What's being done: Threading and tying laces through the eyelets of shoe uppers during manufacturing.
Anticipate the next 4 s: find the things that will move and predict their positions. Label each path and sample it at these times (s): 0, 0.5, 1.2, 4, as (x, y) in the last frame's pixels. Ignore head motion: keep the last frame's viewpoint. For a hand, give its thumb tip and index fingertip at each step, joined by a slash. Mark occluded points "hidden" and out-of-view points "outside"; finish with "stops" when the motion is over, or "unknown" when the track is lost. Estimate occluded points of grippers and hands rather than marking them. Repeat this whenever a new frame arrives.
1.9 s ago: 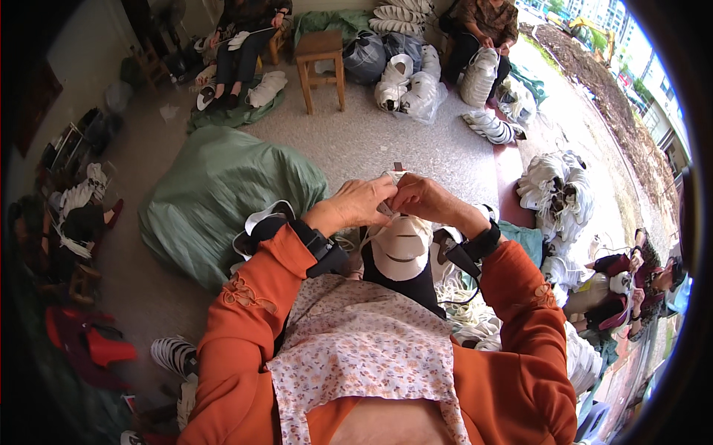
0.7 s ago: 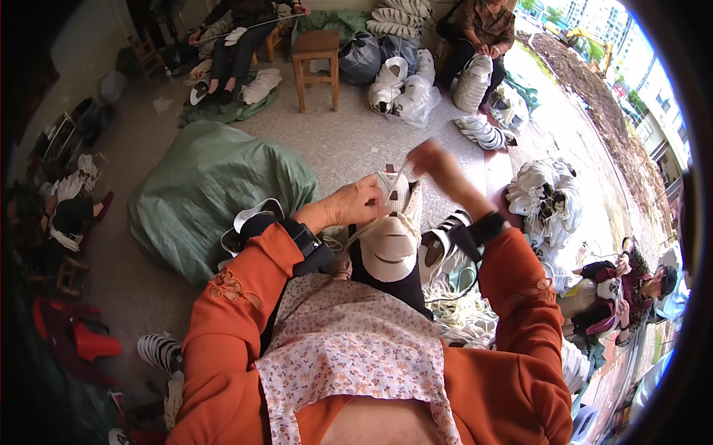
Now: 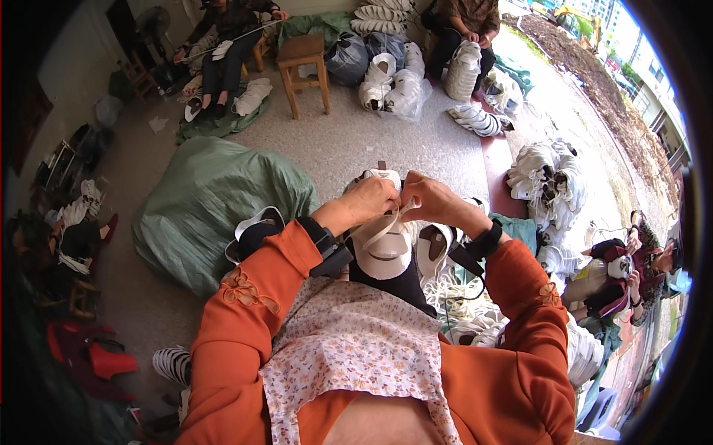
white shoelace: (390, 220) (387, 222) (370, 209) (496, 115)
white shoe upper: (382, 234) (383, 232) (385, 225) (380, 214)
left hand: (394, 206)/(398, 204) (394, 207)/(399, 206) (359, 156)/(371, 170) (423, 228)/(424, 203)
right hand: (406, 222)/(404, 205) (404, 217)/(411, 205) (392, 201)/(392, 199) unknown

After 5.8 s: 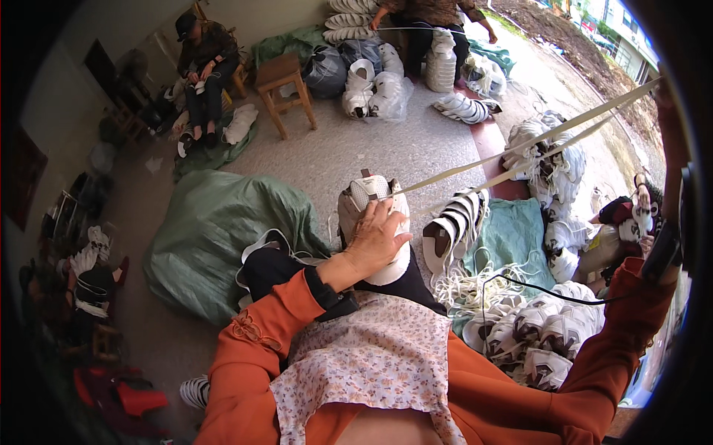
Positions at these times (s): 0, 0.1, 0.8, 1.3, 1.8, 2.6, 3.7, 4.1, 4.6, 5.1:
white shoelace: hidden (519, 144) (353, 225) (384, 212) (381, 206) (389, 210) (392, 217) (392, 215) (393, 216) (308, 184)
left hand: (406, 234)/(402, 211) (411, 244)/(408, 229) (280, 245)/(280, 249) (371, 216)/(367, 211) (370, 216)/(365, 215) (365, 210)/(360, 207) (386, 211)/(390, 206) (386, 212)/(389, 207) (389, 211)/(390, 207) (175, 154)/(175, 153)

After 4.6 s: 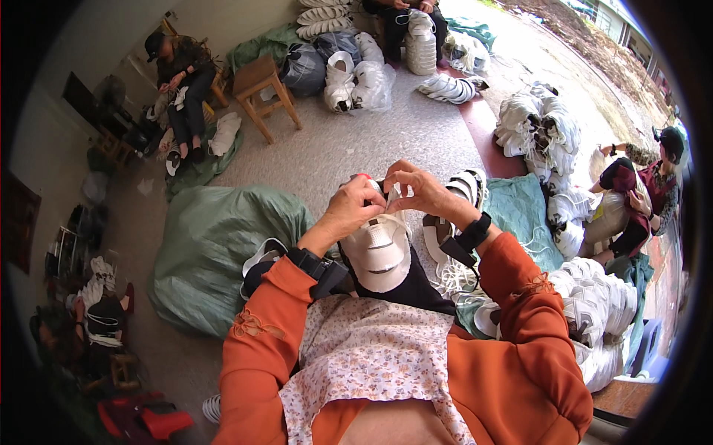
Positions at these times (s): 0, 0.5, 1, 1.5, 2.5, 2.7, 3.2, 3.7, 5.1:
white shoelace: (388, 216) (295, 194) (344, 216) (347, 219) (354, 214) (308, 223) (281, 260) (352, 241) (361, 230)
left hand: (383, 211)/(384, 206) (158, 182)/(158, 180) (314, 244)/(321, 257) (336, 216)/(346, 245) (295, 218)/(299, 220) (223, 232)/(226, 231) (164, 281)/(166, 270) (339, 215)/(348, 224) (358, 223)/(351, 217)
right hand: (390, 211)/(386, 192) (391, 193)/(386, 189) (379, 204)/(378, 200) (368, 188)/(369, 189) (501, 190)/(493, 190) (420, 213)/(416, 210) (367, 222)/(368, 215) stops

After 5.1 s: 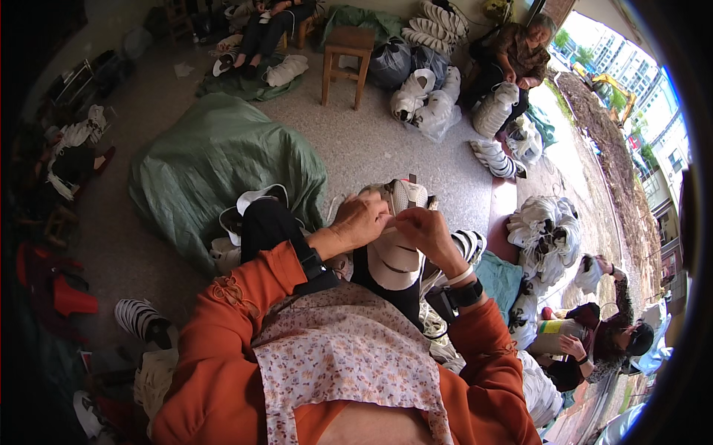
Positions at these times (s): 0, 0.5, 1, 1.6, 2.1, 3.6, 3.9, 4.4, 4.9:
white shoelace: (388, 226) (388, 231) (387, 231) (396, 229) (388, 232) (484, 224) (489, 221) (394, 206) (374, 196)
left hand: (388, 219)/(385, 210) (383, 226)/(390, 206) (385, 228)/(382, 212) (387, 224)/(383, 213) (390, 223)/(384, 211) (427, 244)/(438, 237) (423, 251)/(423, 248) (303, 139)/(311, 147) (283, 144)/(298, 151)
right hand: (401, 223)/(400, 220) (401, 215)/(398, 209) (399, 219)/(396, 214) (448, 192)/(446, 186) (403, 210)/(401, 209) (579, 228)/(580, 232) (578, 233)/(574, 222) (523, 240)/(521, 239) (519, 220)/(513, 216)

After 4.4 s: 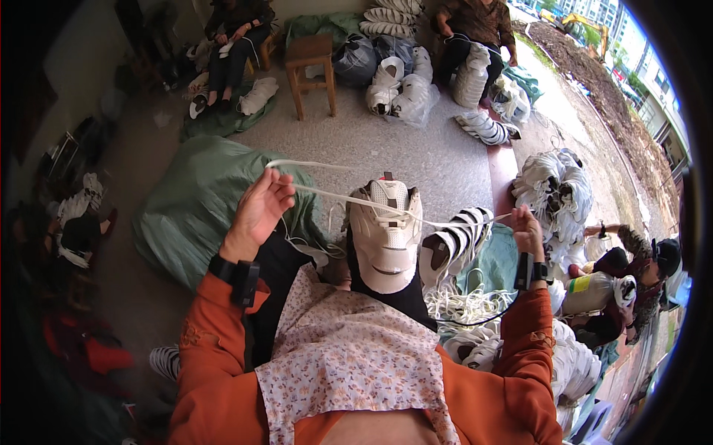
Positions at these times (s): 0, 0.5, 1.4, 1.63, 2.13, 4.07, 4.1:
white shoelace: (379, 207) (353, 203) (399, 214) (403, 217) (407, 216) (376, 206) (376, 206)
left hand: (268, 169)/(277, 174) (250, 178)/(268, 180) (396, 202)/(400, 198) (401, 208)/(404, 205) (400, 212)/(405, 208) (352, 221)/(353, 240) (354, 222)/(353, 238)
right hand: (526, 206)/(524, 206) (515, 187)/(508, 185) (426, 207)/(421, 213) (418, 218)/(415, 226) (420, 215)/(418, 217) (401, 202)/(402, 199) (401, 204)/(401, 200)

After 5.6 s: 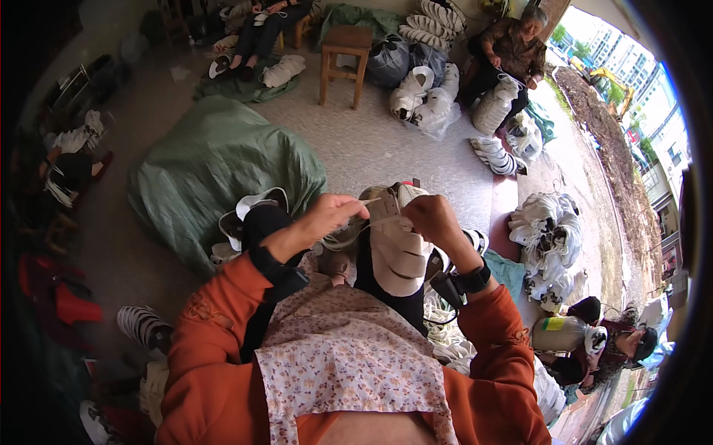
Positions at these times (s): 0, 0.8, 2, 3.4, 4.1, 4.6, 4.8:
white shoelace: (377, 222) (390, 224) (387, 231) (439, 200) (461, 211) (471, 187) (394, 174)
left hand: (359, 205)/(364, 217) (387, 216)/(380, 221) (383, 222)/(392, 203) (395, 214)/(398, 207) (398, 220)/(413, 208) (442, 175)/(435, 195) (334, 81)/(348, 97)
right hand: (408, 207)/(409, 215) (401, 223)/(403, 223) (404, 215)/(398, 209) (476, 167)/(477, 177) (587, 206)/(591, 215) (577, 189)/(568, 181) (459, 227)/(452, 223)

